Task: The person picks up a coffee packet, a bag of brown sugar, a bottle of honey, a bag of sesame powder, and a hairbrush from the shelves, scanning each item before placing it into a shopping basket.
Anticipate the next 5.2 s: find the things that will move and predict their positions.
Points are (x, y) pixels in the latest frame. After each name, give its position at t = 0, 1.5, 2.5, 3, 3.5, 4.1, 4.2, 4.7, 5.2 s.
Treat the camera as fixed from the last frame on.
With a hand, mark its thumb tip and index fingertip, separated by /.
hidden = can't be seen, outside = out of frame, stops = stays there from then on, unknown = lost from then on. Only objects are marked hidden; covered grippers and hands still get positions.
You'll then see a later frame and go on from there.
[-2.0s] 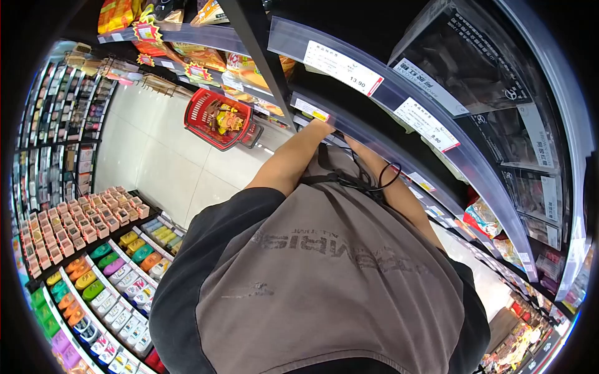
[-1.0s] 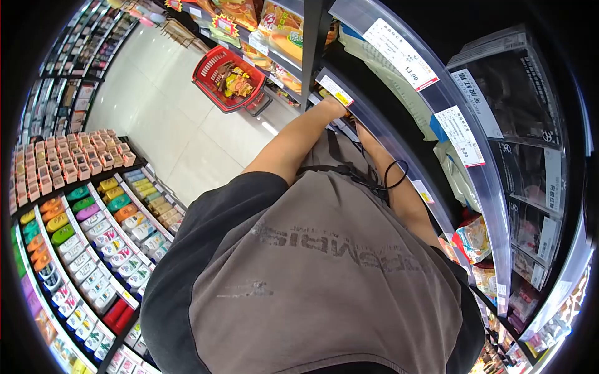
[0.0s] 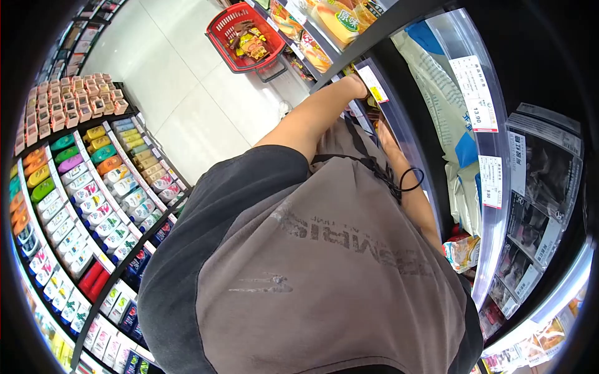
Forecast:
left hand: (367, 89)/(372, 78) (375, 107)/(376, 98) (396, 126)/(405, 120) (358, 129)/(372, 127) (246, 99)/(247, 99) (187, 101)/(188, 101) (190, 99)/(191, 99) (294, 85)/(299, 73) (363, 98)/(368, 95)
right hand: (376, 127)/(380, 121) (385, 135)/(394, 133) (399, 151)/(410, 147) (396, 163)/(400, 163) (331, 160)/(335, 165) (342, 119)/(357, 124) (356, 120)/(376, 123) (357, 113)/(379, 110) (379, 100)/(393, 97)

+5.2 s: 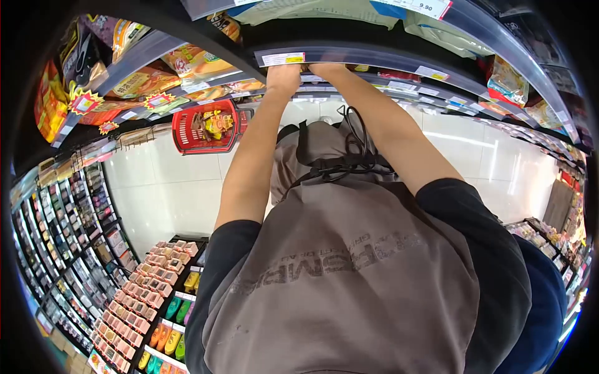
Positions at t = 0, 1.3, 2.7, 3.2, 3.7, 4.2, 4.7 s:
left hand: (296, 72)/(296, 65) (369, 88)/(362, 75) (350, 99)/(339, 96) (356, 101)/(349, 98) (342, 126)/(335, 123) (264, 190)/(266, 186) (236, 202)/(241, 199)

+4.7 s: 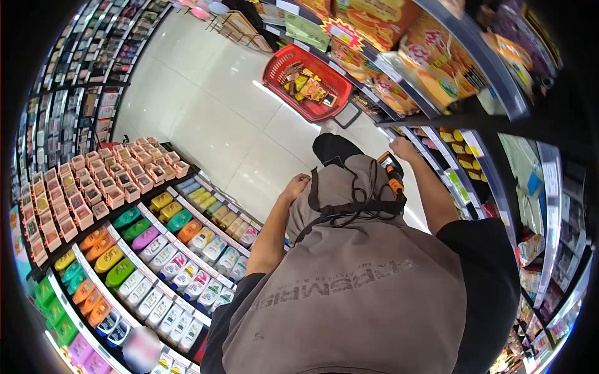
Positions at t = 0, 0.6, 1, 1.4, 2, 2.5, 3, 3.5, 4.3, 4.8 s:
left hand: (308, 180)/(310, 179) (246, 131)/(248, 131) (222, 106)/(224, 109) (218, 103)/(221, 106) (226, 96)/(234, 95) (228, 115)/(237, 107) (242, 113)/(248, 106) (249, 119)/(256, 113) (251, 63)/(249, 62) (250, 86)/(251, 84)
right hand: (390, 145)/(395, 148) (306, 78)/(310, 82) (270, 127)/(277, 124) (271, 92)/(270, 90) (258, 76)/(259, 78) (237, 120)/(253, 121) (254, 124)/(260, 126) (239, 133)/(256, 137) (232, 100)/(236, 95) (311, 60)/(315, 64)

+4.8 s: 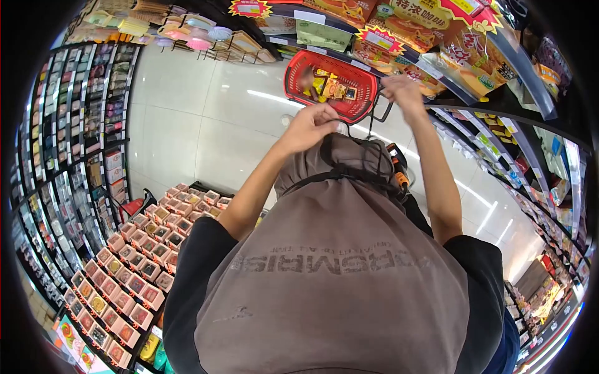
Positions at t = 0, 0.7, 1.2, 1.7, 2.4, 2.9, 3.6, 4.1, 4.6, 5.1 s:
honey bottle with yellow cap and label: (325, 74) (325, 74) (325, 74) (325, 74) (325, 74) (321, 74) (343, 114) (428, 168) (495, 213) (528, 197)
left hand: (338, 126)/(336, 123) (364, 170)/(366, 163) (371, 171)/(368, 168) (348, 178)/(356, 160) (285, 126)/(279, 126) (277, 121)/(273, 120) (311, 124)/(310, 99) (419, 170)/(426, 159) (490, 215)/(489, 209) (521, 187)/(517, 189)
right hand: (382, 83)/(384, 86) (383, 205)/(376, 198) (376, 180)/(386, 166) (371, 165)/(369, 155) (338, 79)/(336, 81) (325, 80)/(331, 77) (347, 122)/(357, 117) (423, 176)/(436, 168) (500, 213)/(500, 207) (536, 200)/(534, 191)

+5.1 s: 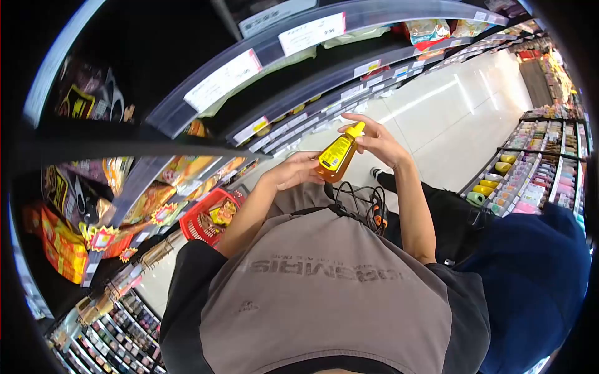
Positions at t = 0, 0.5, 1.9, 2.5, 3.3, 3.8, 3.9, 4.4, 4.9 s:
honey bottle with yellow cap and label: (338, 154) (353, 88) hidden hidden hidden hidden hidden hidden hidden
left hand: (319, 160)/(331, 157) (331, 98)/(338, 100) (318, 79)/(317, 68) (316, 90)/(300, 80) (282, 135)/(271, 128) (279, 153)/(266, 151) (276, 140)/(261, 139) (270, 121)/(266, 116) (248, 121)/(236, 116)
right hand: (354, 136)/(348, 124) (358, 85)/(362, 83) (348, 78)/(343, 67) (335, 100)/(339, 99) (294, 116)/(287, 104) (277, 118)/(268, 105) (283, 116)/(275, 104) (285, 116)/(279, 107) (274, 123)/(268, 114)

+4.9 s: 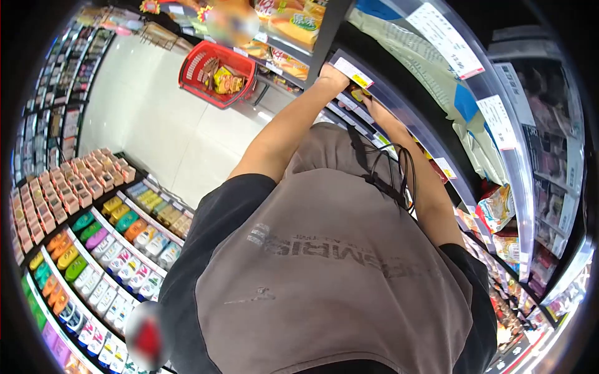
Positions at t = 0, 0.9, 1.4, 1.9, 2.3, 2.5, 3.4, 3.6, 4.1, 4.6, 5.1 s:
left hand: (356, 69)/(356, 55) (355, 73)/(361, 62) (348, 82)/(355, 72) (323, 114)/(327, 105) (319, 76)/(327, 68) (324, 75)/(334, 67) unknown
right hand: (365, 96)/(372, 87) (377, 94)/(383, 87) (373, 101)/(378, 91) (362, 162)/(364, 157) (334, 139)/(340, 141) (330, 143)/(334, 145) (373, 149)/(380, 151) (416, 161)/(429, 166) (416, 154)/(418, 151) (413, 141)/(418, 138) (415, 127)/(424, 123)

